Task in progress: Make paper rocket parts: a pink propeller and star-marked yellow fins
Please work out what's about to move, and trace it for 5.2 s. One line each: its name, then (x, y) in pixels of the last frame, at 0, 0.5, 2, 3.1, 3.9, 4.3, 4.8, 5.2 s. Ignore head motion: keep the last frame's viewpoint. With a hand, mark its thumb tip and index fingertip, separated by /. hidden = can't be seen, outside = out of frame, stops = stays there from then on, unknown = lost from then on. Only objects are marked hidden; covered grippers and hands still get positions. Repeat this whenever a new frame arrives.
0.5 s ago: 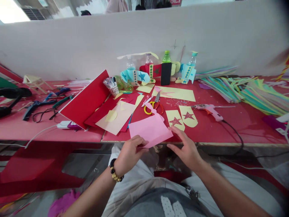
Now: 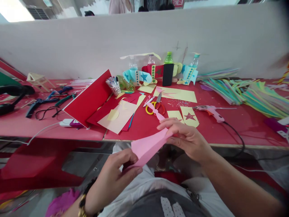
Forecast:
pink paper sheet: (150, 146) hidden (130, 127) (138, 126) stops
red and yellow handled scissors: (157, 104) (157, 104) (159, 103) (187, 165) (188, 175) (183, 170) (181, 169) (175, 163)
pink paper propeller: (156, 112) (156, 111) (173, 101) stops
right hand: (168, 141)/(167, 141) (155, 108)/(157, 106) (157, 109)/(161, 104) (200, 173)/(182, 173) (200, 174)/(184, 189) (197, 167)/(179, 185) (194, 165)/(175, 183) (189, 161)/(170, 176)

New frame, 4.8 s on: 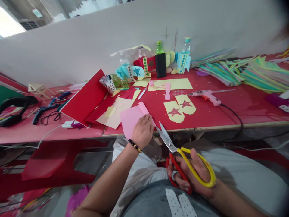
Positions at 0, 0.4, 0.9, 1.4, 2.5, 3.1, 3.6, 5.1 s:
pink paper sheet: (136, 120) (136, 120) (136, 119) (139, 122) (140, 124) (141, 125) (141, 125) (148, 121)
red and yellow handled scissors: (176, 153) (170, 148) (164, 139) (167, 141) (163, 138) (165, 140) (162, 134) (179, 145)
left hand: (153, 124)/(154, 117) (152, 124)/(152, 117) (152, 125)/(152, 117) (154, 127)/(155, 119) (154, 131)/(154, 120) (153, 133)/(156, 122) (153, 134)/(156, 123) (154, 131)/(149, 128)
right hand: (190, 149)/(172, 167) (185, 145)/(166, 160) (178, 137)/(160, 149) (181, 141)/(162, 153) (181, 139)/(161, 151) (180, 138)/(161, 152) (178, 133)/(161, 147) (189, 150)/(183, 154)

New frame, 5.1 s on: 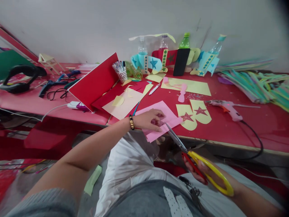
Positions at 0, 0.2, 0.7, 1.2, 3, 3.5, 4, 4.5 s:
pink paper sheet: (157, 120) (157, 120) (157, 120) (157, 120) (119, 94) (120, 98) stops
small pink paper strip: hidden hidden hidden hidden (113, 114) (138, 112) (165, 119) (165, 119)
red and yellow handled scissors: (187, 154) (186, 153) (186, 152) (186, 152) (233, 132) (233, 125) (236, 123) (236, 123)
left hand: (162, 132)/(157, 128) (159, 130)/(154, 131) (159, 130)/(155, 131) (159, 131)/(154, 131) (116, 110)/(111, 113) (139, 107)/(134, 113) (157, 96)/(157, 94) (154, 90)/(152, 89)
right hand: (198, 162)/(188, 163) (196, 161)/(187, 164) (196, 158)/(185, 163) (193, 156)/(190, 166) (234, 137)/(242, 137) (235, 129)/(238, 125) (217, 130)/(218, 122) (194, 134)/(193, 125)

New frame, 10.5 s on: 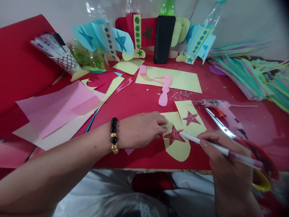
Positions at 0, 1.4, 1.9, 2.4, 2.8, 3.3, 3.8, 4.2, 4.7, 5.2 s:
small pink paper strip: (130, 151) (130, 151) (130, 151) (130, 151) (130, 151) (130, 151) (130, 151) (130, 151) (142, 136) (148, 146)
white and pink marker pen: (221, 150) (220, 154) (223, 152) (224, 150) (226, 149) (223, 153) (220, 155) (234, 151) (195, 160) (214, 165)

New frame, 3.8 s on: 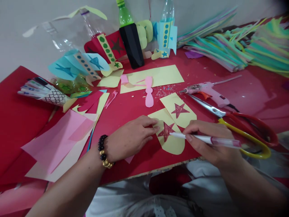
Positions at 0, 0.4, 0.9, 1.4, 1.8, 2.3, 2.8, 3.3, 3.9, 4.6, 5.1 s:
small pink paper strip: (130, 159) (130, 159) (137, 142) (144, 150) (141, 148) (142, 148) stops
white and pink marker pen: (206, 139) (213, 133) (186, 151) (193, 153) (186, 145) (187, 156) (186, 156) (186, 156) (181, 159) (184, 157) (174, 157)
left hand: (153, 135)/(161, 133) (145, 122)/(152, 117) (144, 171)/(147, 153) (135, 182)/(148, 166) (154, 182)/(157, 161) (155, 180)/(159, 160) stops
right hand: (188, 135)/(187, 137) (196, 128)/(191, 123) (177, 153)/(169, 147) (179, 153)/(169, 141) (166, 142)/(166, 141) (166, 148)/(163, 146) (164, 147)/(163, 146) (164, 147)/(163, 147) (161, 151)/(158, 150) (163, 150)/(159, 147) (155, 151)/(153, 150)

